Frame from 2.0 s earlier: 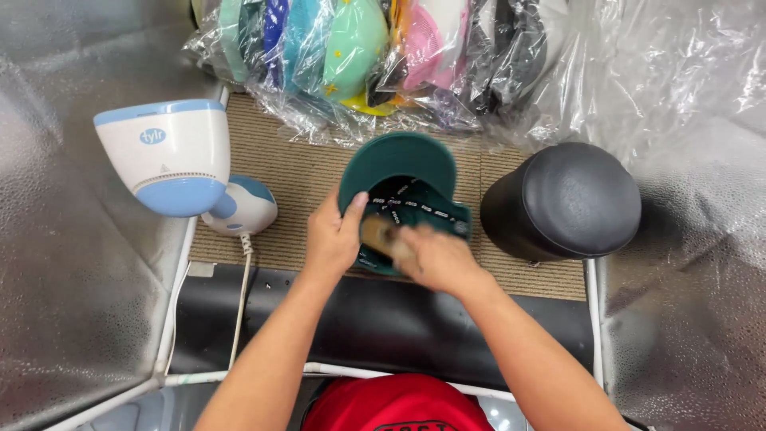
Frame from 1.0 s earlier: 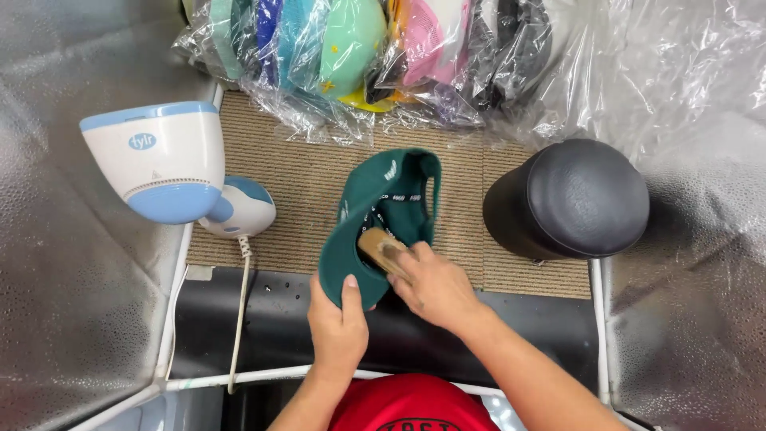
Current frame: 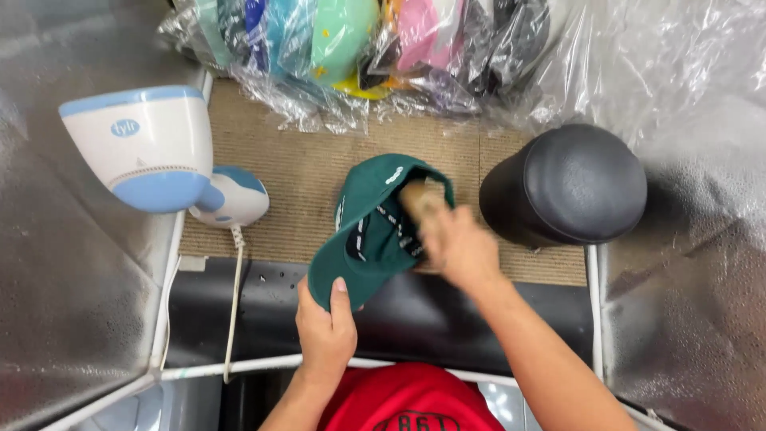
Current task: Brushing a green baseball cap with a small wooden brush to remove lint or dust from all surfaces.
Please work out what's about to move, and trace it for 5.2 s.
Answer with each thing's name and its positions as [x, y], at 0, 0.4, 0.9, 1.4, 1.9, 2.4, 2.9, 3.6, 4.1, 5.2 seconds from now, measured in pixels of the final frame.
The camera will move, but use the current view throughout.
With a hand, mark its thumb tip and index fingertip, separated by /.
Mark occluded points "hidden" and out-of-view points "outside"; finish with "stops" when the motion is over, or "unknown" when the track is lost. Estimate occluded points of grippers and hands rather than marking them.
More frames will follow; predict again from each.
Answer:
green baseball cap: [378, 225] [378, 229] [387, 237] [383, 236] [374, 234] [375, 236] [382, 226] [388, 201] [394, 213] [393, 216]
small wooden brush: [425, 207] [425, 233] [442, 212] [429, 214] [392, 259] [409, 208] [424, 174] [371, 242] [411, 219] [414, 232]
left hand: [337, 284]/[325, 269] [336, 289]/[321, 273] [343, 296]/[328, 276] [341, 295]/[324, 276] [336, 297]/[314, 281] [336, 297]/[321, 283] [354, 289]/[331, 263] [370, 274]/[366, 262] [377, 281]/[375, 268] [366, 286]/[366, 284]
right hand: [423, 232]/[431, 203] [424, 264]/[432, 233] [435, 232]/[445, 202] [436, 243]/[443, 216] [399, 287]/[397, 256] [406, 238]/[412, 201] [427, 204]/[431, 174] [381, 252]/[370, 232] [418, 244]/[413, 214] [419, 262]/[420, 230]

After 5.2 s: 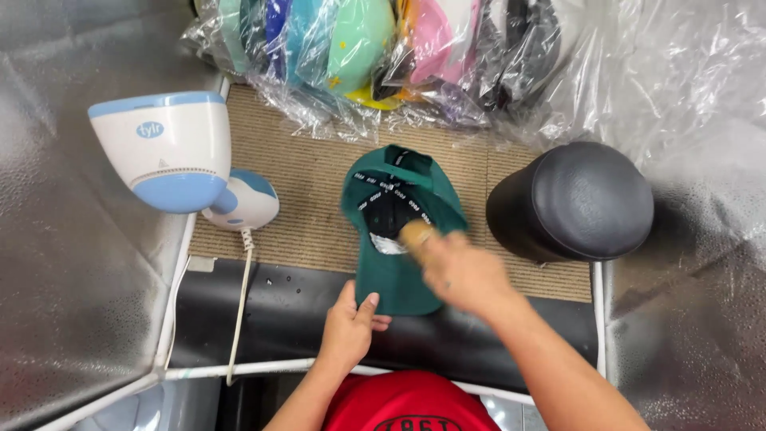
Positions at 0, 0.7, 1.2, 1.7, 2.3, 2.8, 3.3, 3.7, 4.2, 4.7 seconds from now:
green baseball cap: [402, 225] [409, 236] [412, 234] [405, 246] [408, 240] [402, 264] [398, 239] [395, 246] [403, 237] [408, 225]
small wooden brush: [423, 242] [405, 196] [404, 193] [395, 238] [386, 218] [418, 215] [393, 245] [415, 225] [439, 216] [453, 220]
left hand: [373, 293]/[373, 292] [377, 302]/[381, 300] [373, 302]/[377, 301] [375, 310]/[377, 311] [371, 309]/[373, 310] [348, 307]/[331, 317] [355, 282]/[348, 254] [352, 288]/[349, 256] [360, 271]/[330, 237] [355, 255]/[354, 260]
right hand: [426, 272]/[428, 240] [420, 217]/[415, 192] [412, 223]/[419, 209] [413, 264]/[398, 234] [404, 250]/[397, 228] [426, 245]/[429, 224] [394, 272]/[391, 243] [421, 249]/[427, 238] [431, 235]/[441, 210] [446, 230]/[459, 210]

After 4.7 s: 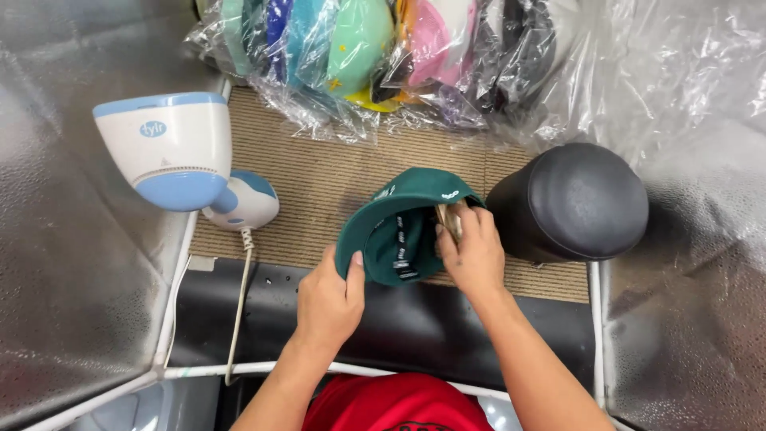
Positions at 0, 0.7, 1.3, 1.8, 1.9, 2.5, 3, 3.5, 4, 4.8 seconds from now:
green baseball cap: [405, 225] [415, 218] [424, 217] [420, 217] [419, 216] [417, 223] [409, 223] [422, 217] [421, 220] [374, 226]
small wooden brush: [450, 220] [415, 218] [387, 262] [395, 294] [410, 245] [424, 222] [400, 276] [385, 269] [402, 231] [459, 214]
left hand: [353, 256]/[352, 260] [375, 202]/[372, 197] [398, 192]/[390, 190] [401, 176]/[394, 185] [403, 185]/[395, 189] [406, 201]/[394, 198] [389, 191]/[384, 188] [393, 190]/[388, 192] [398, 197]/[389, 197] [316, 253]/[301, 254]
right hand: [442, 230]/[455, 211] [417, 243]/[424, 229] [382, 279]/[382, 264] [409, 319]/[402, 298] [414, 273]/[417, 254] [428, 253]/[429, 227] [414, 295]/[407, 281] [396, 294]/[395, 277] [399, 261]/[408, 238] [464, 230]/[473, 208]

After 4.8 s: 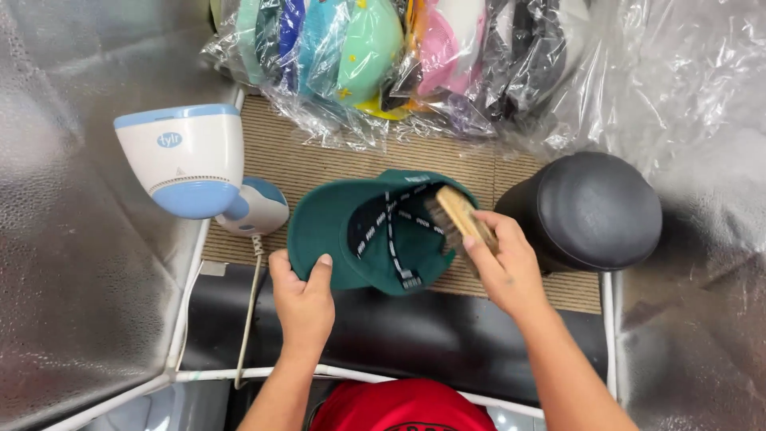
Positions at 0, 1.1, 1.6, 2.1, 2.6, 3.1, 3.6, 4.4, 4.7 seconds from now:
green baseball cap: [378, 232] [429, 246] [425, 252] [431, 255] [431, 250] [422, 254] [426, 246] [386, 224] [380, 219]
small wooden brush: [463, 220] [369, 256] [411, 183] [386, 227] [373, 237] [427, 185] [415, 212] [420, 257] [422, 260]
left hand: [320, 259]/[306, 259] [388, 304]/[368, 272] [389, 303]/[375, 280] [390, 306]/[376, 282] [391, 303]/[377, 283] [392, 309]/[375, 280] [373, 243]/[373, 236] [369, 274]/[379, 276] [361, 267]/[366, 263]
right hand: [469, 236]/[478, 215] [387, 277]/[374, 244] [409, 211]/[421, 178] [398, 252]/[402, 215] [385, 268]/[390, 227] [422, 209]/[445, 176] [417, 240]/[427, 197] [421, 288]/[431, 262] [425, 292]/[434, 275]

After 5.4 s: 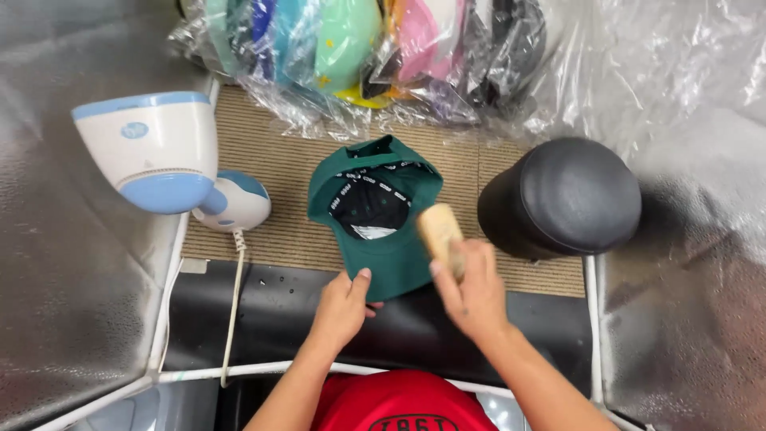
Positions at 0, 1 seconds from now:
green baseball cap: [376, 215] [396, 236]
small wooden brush: [443, 239] [363, 252]
left hand: [365, 269]/[374, 281] [379, 290]/[383, 276]
right hand: [436, 267]/[452, 243] [379, 268]/[371, 242]

